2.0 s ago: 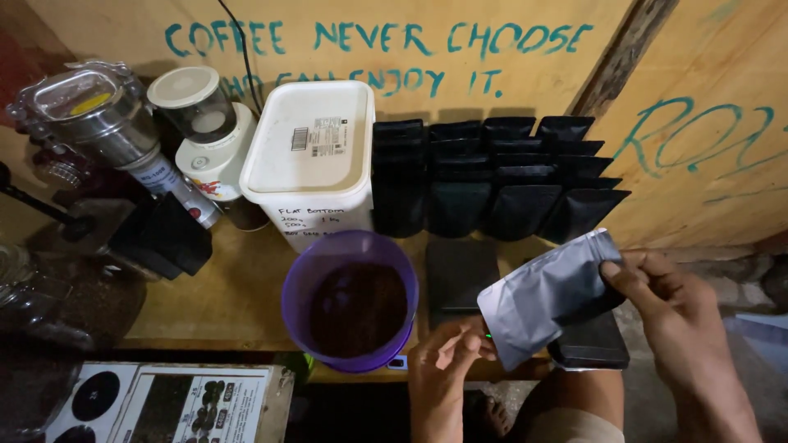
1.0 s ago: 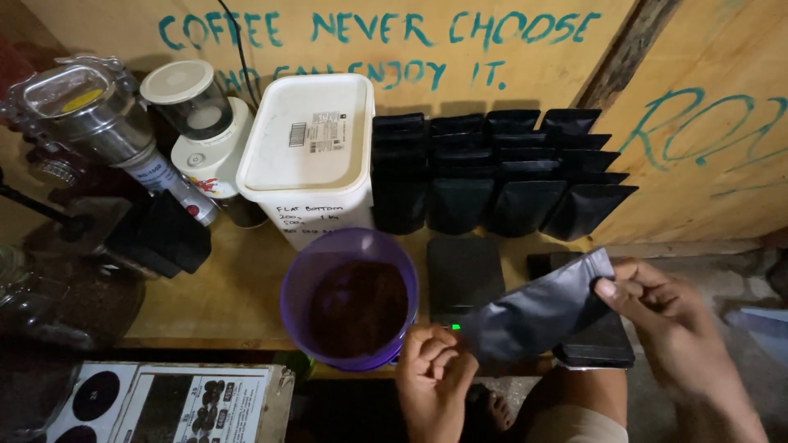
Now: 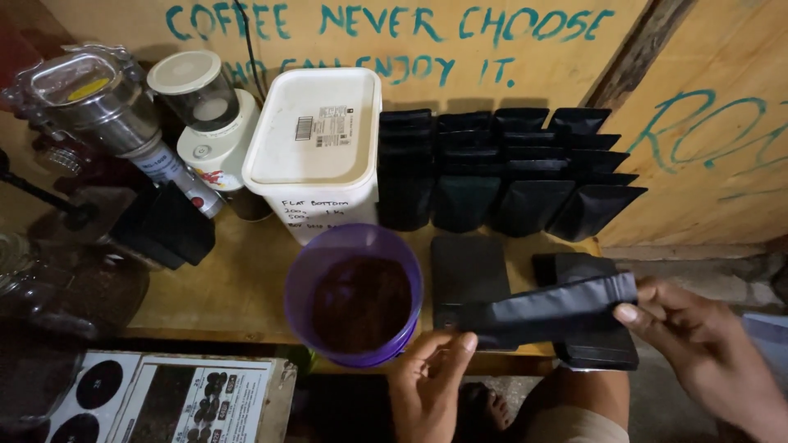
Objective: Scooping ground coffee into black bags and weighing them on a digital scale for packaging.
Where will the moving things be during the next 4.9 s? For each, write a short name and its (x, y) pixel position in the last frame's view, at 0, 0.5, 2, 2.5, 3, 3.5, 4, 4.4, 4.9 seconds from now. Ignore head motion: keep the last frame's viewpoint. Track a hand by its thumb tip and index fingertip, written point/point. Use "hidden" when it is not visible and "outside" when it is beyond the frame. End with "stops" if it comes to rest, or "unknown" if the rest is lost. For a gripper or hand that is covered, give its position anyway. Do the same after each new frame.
black stand-up coffee pouch: (548, 311) (368, 257) (276, 249) (263, 257) (268, 255) (243, 254) (267, 265) (264, 265) (272, 267)
black spoon: hidden hidden hidden hidden hidden (381, 283) (401, 256) (373, 249) (354, 265)
left hand: (467, 338)/(471, 343) (364, 309)/(345, 253) (337, 273)/(276, 236) (330, 277)/(276, 240) (322, 279)/(274, 243) (298, 269)/(262, 236) (310, 283)/(287, 249) (301, 285)/(297, 234) (297, 283)/(292, 245)
right hand: (622, 310)/(611, 316) (440, 296)/(441, 292) (374, 272)/(377, 259) (395, 276)/(391, 268) (370, 303)/(369, 303) (393, 275)/(399, 271) (436, 242)/(449, 242) (398, 240)/(411, 237) (365, 281)/(369, 265)

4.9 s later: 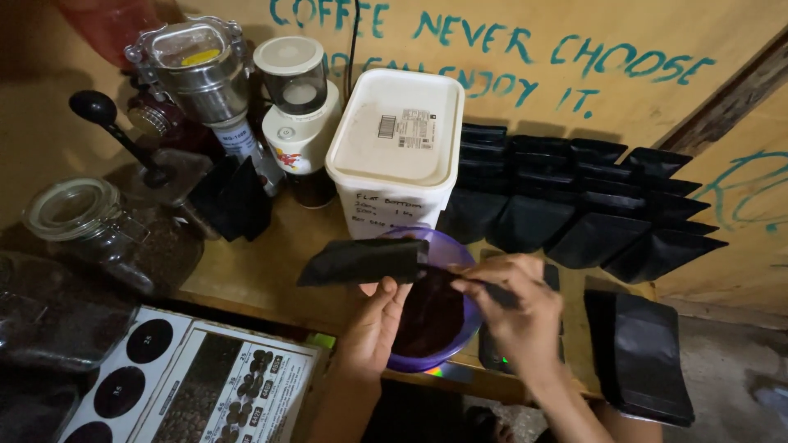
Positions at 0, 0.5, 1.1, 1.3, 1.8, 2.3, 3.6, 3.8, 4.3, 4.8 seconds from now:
black stand-up coffee pouch: (364, 262) (339, 255) (340, 249) (332, 241) (342, 249) (360, 255) (338, 255) stops
black spoon: (448, 273) (465, 285) (466, 287) (467, 287) (469, 289) (468, 270) (466, 286) (466, 287) (465, 290) (463, 293)
left hand: (392, 282)/(382, 243) (382, 272)/(367, 247) (376, 269)/(360, 242) (364, 262)/(360, 237) (363, 261)/(368, 239) (381, 271)/(390, 256) (356, 267)/(360, 240) (357, 267)/(361, 243) (354, 268)/(359, 238) (354, 269)/(361, 247)
right hand: (455, 291)/(467, 276) (481, 293)/(474, 282) (449, 317)/(434, 326) (449, 313)/(440, 315) (504, 295)/(499, 288) (502, 275)/(499, 270) (491, 300)/(477, 295) (477, 300)/(463, 311) (451, 313)/(435, 327) (495, 300)/(478, 290)

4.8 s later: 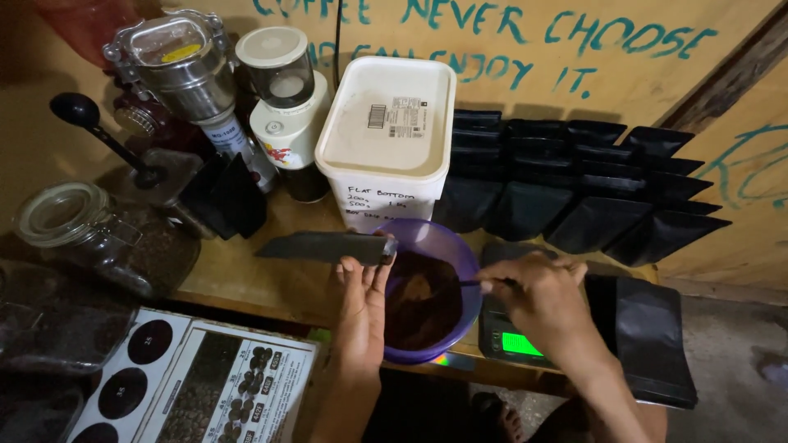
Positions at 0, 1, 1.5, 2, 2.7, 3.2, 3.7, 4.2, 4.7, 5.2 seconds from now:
black stand-up coffee pouch: (327, 247) (343, 259) (336, 253) (333, 253) (328, 250) (354, 258) (350, 261) (329, 257) (327, 258) (334, 255)
black spoon: (458, 284) (436, 255) hidden hidden (461, 281) (455, 264) (443, 254) (454, 281) (460, 276) (466, 270)
left hand: (345, 263)/(353, 241) (360, 271)/(366, 268) (352, 263)/(354, 243) (348, 264)/(355, 239) (345, 262)/(348, 242) (376, 270)/(374, 249) (360, 271)/(368, 251) (339, 264)/(365, 258) (337, 264)/(361, 245) (347, 263)/(353, 239)
right hand: (491, 289)/(473, 280) (463, 265)/(457, 260) (474, 284)/(467, 290) (454, 310)/(434, 329) (493, 285)/(483, 275) (484, 266)/(472, 257) (480, 260)/(467, 258) (494, 292)/(468, 292) (460, 298)/(445, 302) (509, 275)/(495, 263)

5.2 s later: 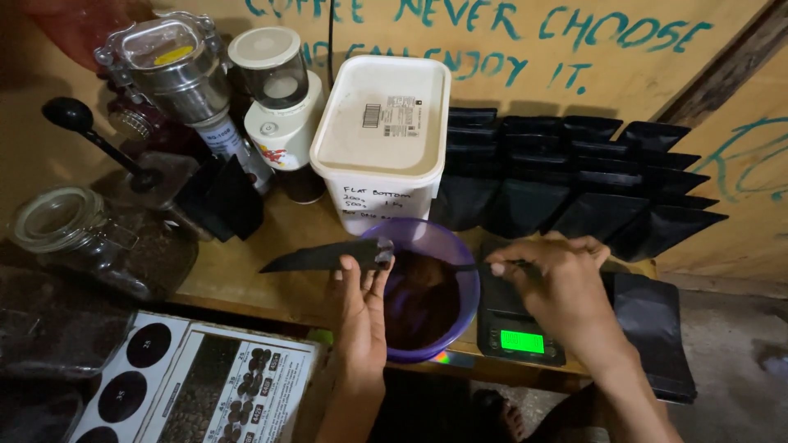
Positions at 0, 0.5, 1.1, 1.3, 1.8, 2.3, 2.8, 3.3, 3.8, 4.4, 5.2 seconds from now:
black stand-up coffee pouch: (329, 256) (353, 265) (326, 261) (386, 264) (417, 279) (410, 274) (420, 263) (422, 277) (432, 251) (415, 234) (410, 262)
black spoon: (462, 268) (426, 263) (470, 261) (464, 281) (465, 285) (466, 289) stops
left hand: (342, 264)/(348, 239) (370, 272)/(378, 257) (323, 276)/(357, 242) (352, 278)/(415, 252) (367, 263)/(441, 274) (352, 264)/(433, 266) (381, 267)/(379, 253) (391, 273)/(391, 269) (383, 269)/(387, 266) (371, 263)/(372, 255) (370, 266)/(368, 256)
right hand: (504, 272)/(490, 261) (445, 270)/(439, 263) (509, 274)/(503, 261) (492, 289)/(484, 273) (460, 306)/(464, 287) (445, 288)/(443, 277) (469, 253)/(469, 242) (463, 260)/(465, 253) (488, 232)/(490, 226) (454, 267)/(455, 261) (452, 277)/(451, 267)

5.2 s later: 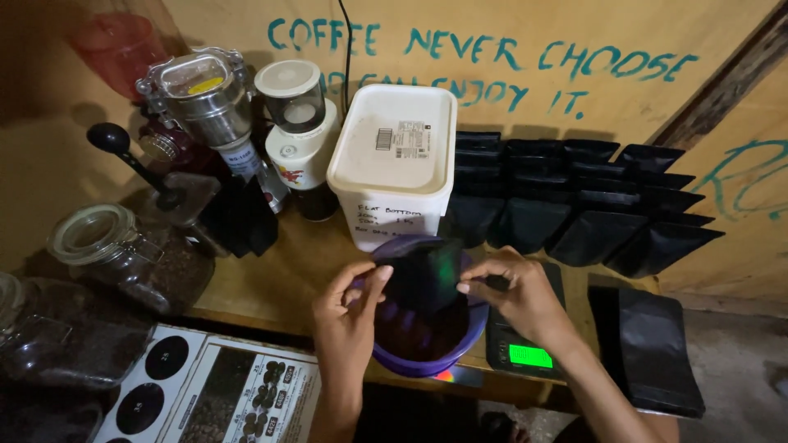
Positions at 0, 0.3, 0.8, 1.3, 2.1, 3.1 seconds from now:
black stand-up coffee pouch: (421, 274) (431, 286) (442, 280) (577, 246) (546, 286) (544, 281)
left hand: (386, 277)/(384, 268) (401, 280)/(400, 276) (409, 286)/(403, 272) (421, 297)/(411, 297) (420, 309)/(418, 280) (424, 305)/(418, 280)
right hand: (461, 289)/(461, 280) (472, 276)/(475, 273) (481, 266)/(483, 263) (642, 244)/(651, 243) (596, 279)/(596, 279) (644, 342)/(640, 321)

